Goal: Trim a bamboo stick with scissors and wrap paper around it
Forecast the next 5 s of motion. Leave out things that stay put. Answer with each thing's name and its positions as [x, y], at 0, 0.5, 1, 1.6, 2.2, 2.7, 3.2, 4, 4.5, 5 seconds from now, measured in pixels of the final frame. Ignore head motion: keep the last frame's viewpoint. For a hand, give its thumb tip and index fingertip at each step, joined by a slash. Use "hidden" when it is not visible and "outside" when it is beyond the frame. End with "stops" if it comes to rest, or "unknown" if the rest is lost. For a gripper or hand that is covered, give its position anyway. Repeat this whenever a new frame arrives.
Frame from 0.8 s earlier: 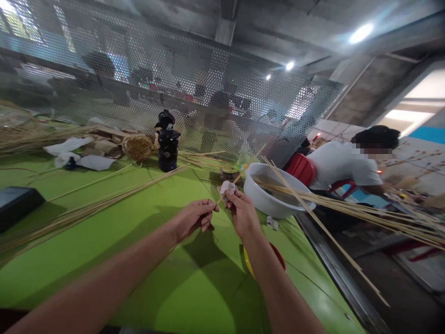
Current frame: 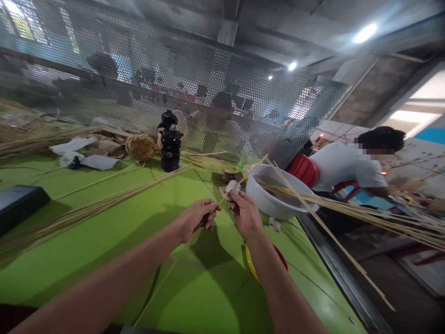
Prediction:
thin bamboo stick: [216, 206] [209, 210] [208, 212] [207, 210] [208, 209] [209, 209] [209, 210] [210, 222] [210, 221] [209, 218]
small folded white paper: [233, 188] [222, 193] [222, 194] [218, 195] [220, 194] [221, 193] [221, 194] [232, 191] [235, 189] [228, 193]
left hand: [220, 204]/[219, 211] [218, 201]/[213, 208] [219, 203]/[214, 210] [216, 202]/[214, 208] [217, 202]/[214, 207] [219, 202]/[217, 209] [219, 204]/[218, 213] [223, 212]/[220, 221] [224, 210]/[221, 219] [222, 208]/[217, 215]
right hand: [230, 191]/[228, 193] [222, 194]/[219, 202] [220, 197]/[221, 203] [219, 198]/[218, 204] [218, 199]/[219, 206] [221, 197]/[221, 203] [221, 196]/[219, 201] [230, 192]/[231, 198] [234, 191]/[232, 194] [226, 194]/[228, 202]

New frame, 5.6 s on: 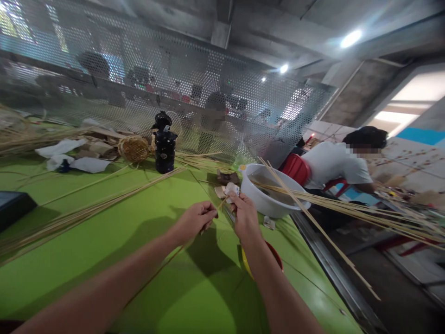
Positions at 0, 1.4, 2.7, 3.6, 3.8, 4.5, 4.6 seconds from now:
thin bamboo stick: [207, 219] [204, 221] [204, 220] [196, 224] stops
small folded white paper: [232, 190] [222, 193] [233, 190] [223, 194] [219, 197] stops
right hand: [228, 193]/[229, 198] [222, 195]/[221, 199] [231, 192]/[228, 192] [223, 194]/[216, 198] [217, 197]/[212, 201] stops

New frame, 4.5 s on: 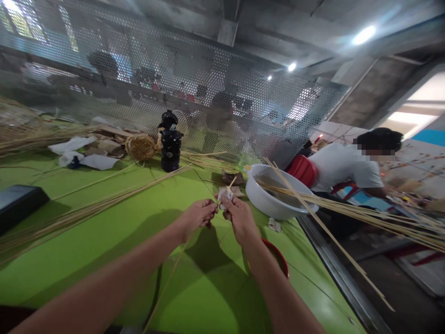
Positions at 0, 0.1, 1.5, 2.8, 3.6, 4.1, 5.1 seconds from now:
thin bamboo stick: [199, 224] [199, 223] [202, 223] [205, 224] [199, 225] [199, 226] [193, 231]
small folded white paper: [225, 195] [222, 198] [230, 195] [235, 193] [231, 193] [231, 193] [225, 196]
right hand: [223, 197]/[218, 199] [222, 197]/[218, 199] [226, 195]/[221, 197] [231, 193]/[228, 196] [227, 196]/[222, 197] [226, 196]/[222, 198] [222, 198]/[218, 201]

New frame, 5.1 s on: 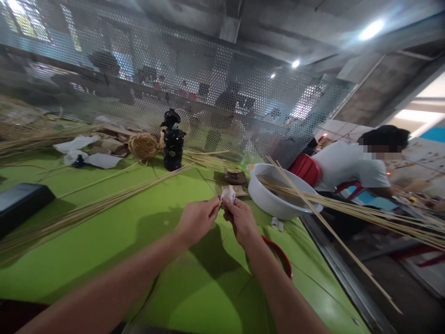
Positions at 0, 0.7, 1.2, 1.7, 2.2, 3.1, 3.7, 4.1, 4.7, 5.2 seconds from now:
thin bamboo stick: [195, 229] [197, 229] [199, 229] [199, 229] [208, 217] [218, 217] [224, 211] [227, 209] stops
small folded white paper: [228, 195] [231, 194] [243, 191] [236, 194] [229, 193] [239, 191] [242, 191] [243, 191] [241, 192] [239, 193]
left hand: [220, 209]/[219, 213] [219, 208]/[220, 214] [222, 210]/[221, 216] [222, 207]/[220, 215] [223, 206]/[224, 214] [226, 208]/[226, 218] [227, 209]/[226, 218] [228, 210]/[228, 219] [228, 214]/[225, 222] [229, 210]/[225, 219]
right hand: [225, 197]/[221, 200] [226, 197]/[222, 196] [236, 193]/[233, 193] [235, 192]/[227, 192] [225, 197]/[219, 199] [237, 192]/[229, 194] [239, 191]/[231, 192] [239, 192]/[231, 193] [239, 191]/[232, 194] [234, 193]/[227, 197]

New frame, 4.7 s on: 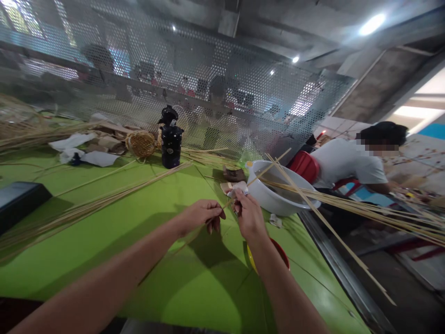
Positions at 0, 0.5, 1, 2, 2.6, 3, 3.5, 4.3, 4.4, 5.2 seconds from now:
thin bamboo stick: [226, 206] [225, 205] [221, 199] [222, 201] [219, 199] [219, 201] [220, 201] [223, 203] [222, 201] [219, 201]
small folded white paper: [239, 189] [237, 190] [228, 193] [231, 190] [226, 192] [225, 192] [229, 191] [236, 188] [233, 190] [226, 192]
left hand: [226, 211]/[224, 219] [227, 207]/[224, 216] [223, 204]/[222, 214] [222, 203]/[218, 212] [220, 201]/[217, 209] [220, 202]/[216, 210] [220, 203]/[216, 211] [224, 204]/[222, 213] [224, 203]/[220, 211] [221, 206]/[216, 213]
right hand: [238, 188]/[230, 191] [232, 190]/[226, 194] [224, 195]/[219, 200] [228, 193]/[221, 196] [223, 195]/[220, 201] [224, 194]/[217, 195] [226, 194]/[219, 195] [232, 191]/[227, 193] [228, 192]/[224, 196] [223, 195]/[217, 198]

